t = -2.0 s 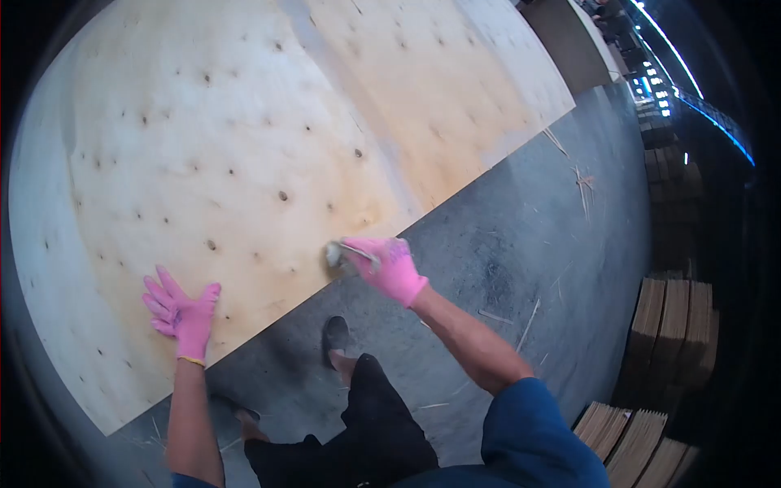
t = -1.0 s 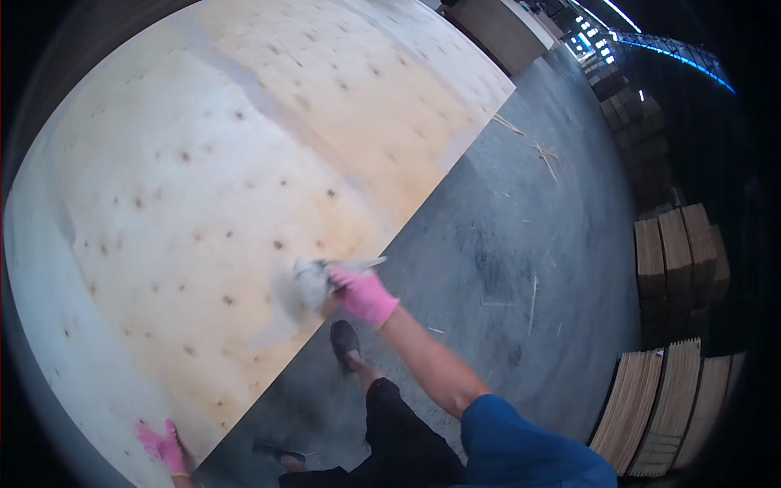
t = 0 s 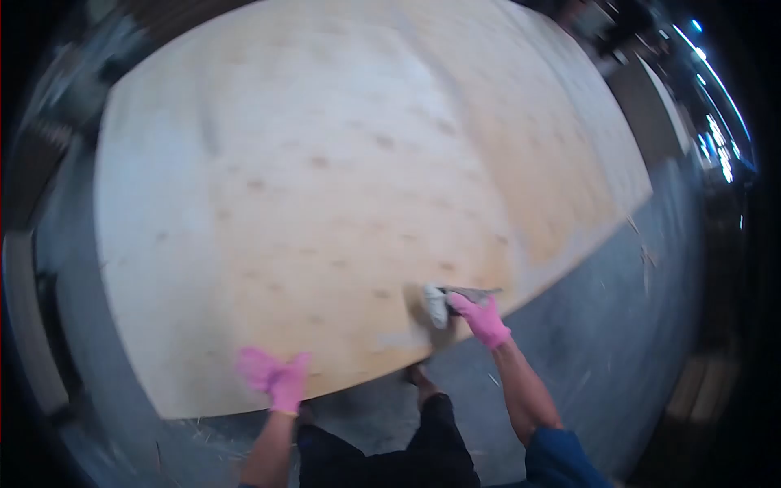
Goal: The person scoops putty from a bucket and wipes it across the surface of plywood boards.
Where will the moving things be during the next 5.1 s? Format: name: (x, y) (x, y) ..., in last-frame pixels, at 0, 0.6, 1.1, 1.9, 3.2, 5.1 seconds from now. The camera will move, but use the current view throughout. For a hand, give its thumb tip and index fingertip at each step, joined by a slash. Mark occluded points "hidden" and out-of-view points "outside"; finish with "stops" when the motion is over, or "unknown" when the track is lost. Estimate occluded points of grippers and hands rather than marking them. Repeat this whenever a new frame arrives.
putty scraper: (447, 300) (215, 156) (249, 343) (305, 387) (165, 409) (160, 233)
left hand: (291, 358)/(246, 344) (173, 327)/(134, 317) (171, 382)/(144, 357) (195, 468)/(186, 450) (145, 453)/(142, 442) (55, 216)/(61, 210)
right hand: (453, 295)/(447, 290) (210, 155)/(217, 150) (260, 342)/(244, 324) (308, 390)/(306, 379) (170, 417)/(163, 405) (154, 233)/(165, 233)

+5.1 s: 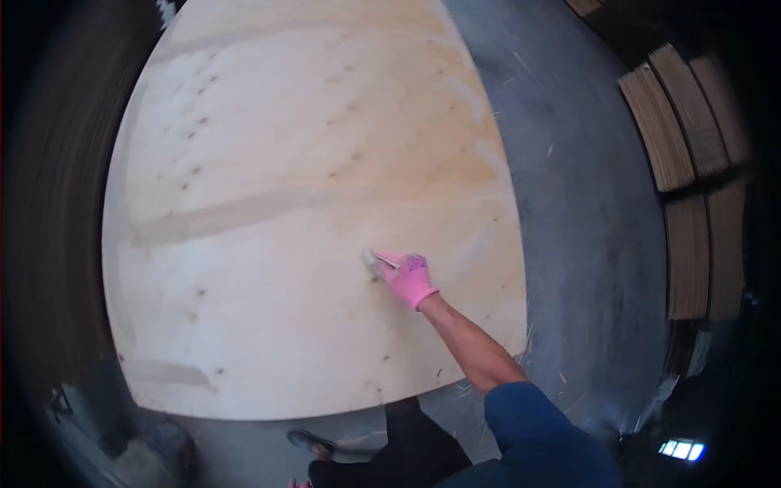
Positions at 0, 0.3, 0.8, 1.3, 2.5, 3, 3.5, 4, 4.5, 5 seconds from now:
putty scraper: (378, 260) (319, 374) (199, 459) outside hidden hidden hidden hidden hidden hidden
large plywood sheet: (311, 134) (311, 134) (311, 134) (311, 134) (311, 134) (128, 113) hidden hidden hidden hidden
left hand: outside/(295, 486) outside (90, 439)/(87, 427) (73, 371)/(73, 359) (75, 339)/(82, 330) (77, 378)/(85, 371) unknown
right hand: (378, 265)/(378, 255) (317, 369)/(316, 362) (198, 462)/(192, 444) outside (157, 465)/(163, 459) (137, 405)/(139, 394) unknown

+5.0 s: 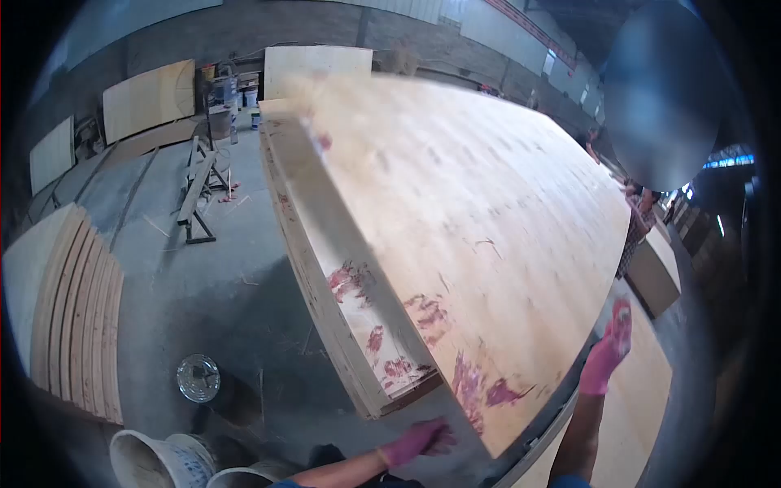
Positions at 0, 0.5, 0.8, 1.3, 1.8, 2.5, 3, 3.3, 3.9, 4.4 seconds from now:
putty scraper: hidden hidden hidden hidden outside outside outside outside (335, 145) (315, 81)
large plywood sheet: (488, 213) (492, 233) (498, 226) (487, 214) stops
left hand: (444, 419)/(453, 432) (310, 379)/(314, 387) (317, 374)/(320, 377) (313, 371)/(316, 376) (306, 429)/(305, 429) outside outside (289, 462)/(301, 457) (241, 245)/(247, 247) (229, 195)/(233, 194)
right hand: (626, 319)/(623, 301) (507, 377)/(508, 366) (485, 347)/(499, 344) outside outside outside outside outside (327, 149)/(345, 145) (317, 77)/(317, 80)

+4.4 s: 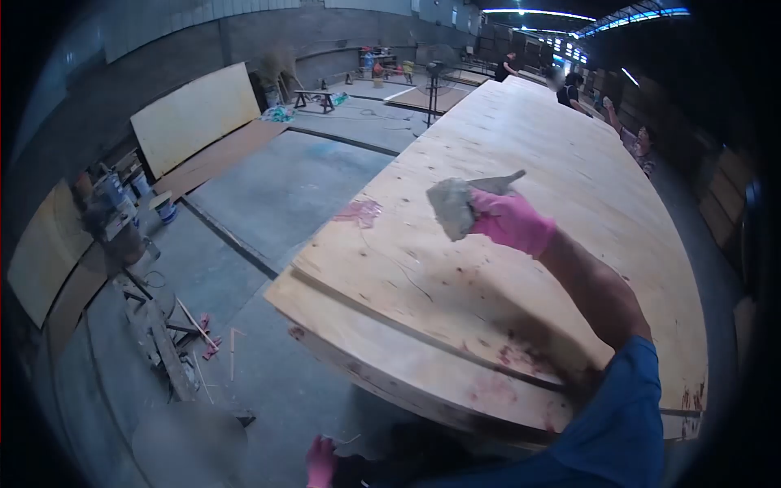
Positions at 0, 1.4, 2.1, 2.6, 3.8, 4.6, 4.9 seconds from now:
putty scraper: (464, 199) (456, 165) (401, 142) (389, 170) (609, 206) (483, 141) (495, 140)
left hand: (332, 447)/(327, 438) (451, 129)/(461, 121) (483, 129)/(495, 124) (495, 130)/(506, 127) (503, 117)/(512, 113) (492, 108)/(500, 105) (489, 108)/(496, 107)
right hand: (473, 188)/(455, 189) (455, 166)/(456, 164) (402, 138)/(409, 147) (374, 169)/(384, 167) (611, 199)/(615, 209) (482, 136)/(490, 142) (494, 134)/(500, 144)

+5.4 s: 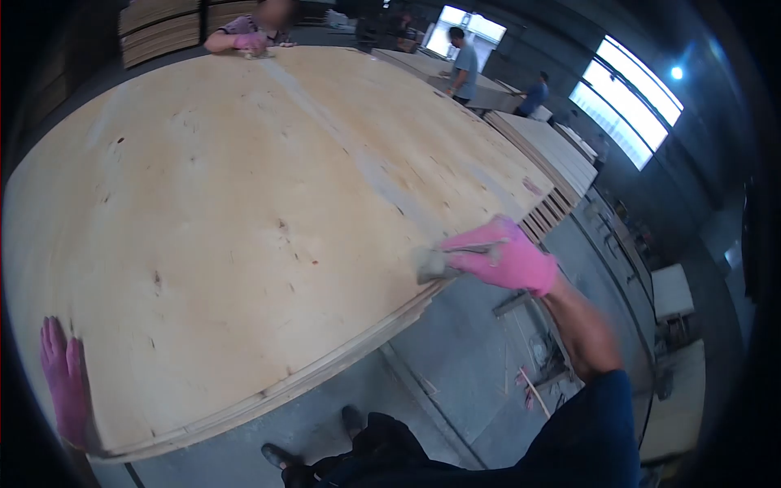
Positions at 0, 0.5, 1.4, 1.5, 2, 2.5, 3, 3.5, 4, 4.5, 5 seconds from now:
putty scraper: (447, 257) (455, 176) (108, 249) (54, 192) (82, 137) (34, 244) hidden hidden (60, 406) hidden hidden
right hand: (455, 263)/(447, 250) (463, 155)/(460, 166) (102, 227)/(109, 225) (50, 167)/(55, 172) (79, 127)/(84, 129) (31, 244)/(37, 231) unknown

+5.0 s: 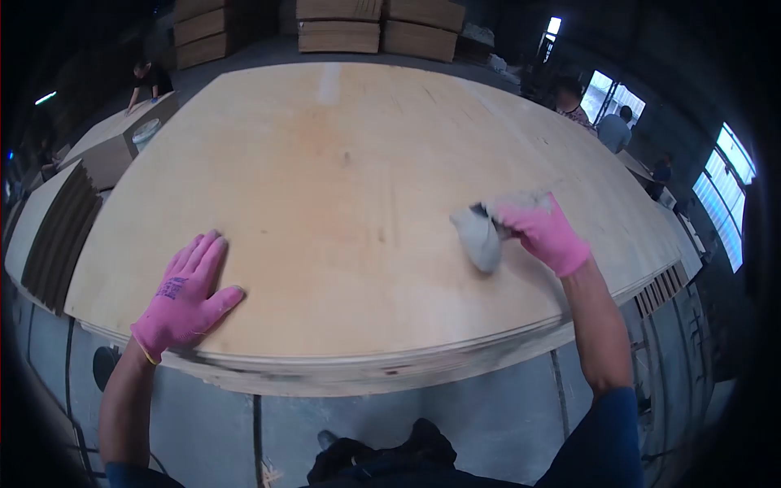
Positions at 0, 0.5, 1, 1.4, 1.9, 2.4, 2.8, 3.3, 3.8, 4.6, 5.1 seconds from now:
putty scraper: (488, 226) (346, 78) (321, 115) (290, 209) (278, 270) (283, 152) (361, 84) (360, 96) (326, 40) (95, 248) (49, 249)
left hand: (222, 291)/(205, 241) (106, 229)/(97, 214) (107, 230)/(99, 212) (85, 248)/(85, 229) (83, 254)/(87, 241) (81, 248)/(84, 232) (90, 225)/(91, 219) (90, 236)/(88, 229) (84, 246)/(86, 232) (67, 253)/(78, 235) (75, 263)/(90, 259)
right hand: (494, 220)/(484, 212) (350, 69)/(348, 70) (317, 113)/(331, 106) (290, 205)/(301, 196) (276, 269)/(288, 254) (286, 134)/(288, 135) (363, 78)/(363, 80) (360, 87)/(362, 91) (325, 52)/(328, 33) (92, 245)/(100, 240) (47, 246)/(54, 248)

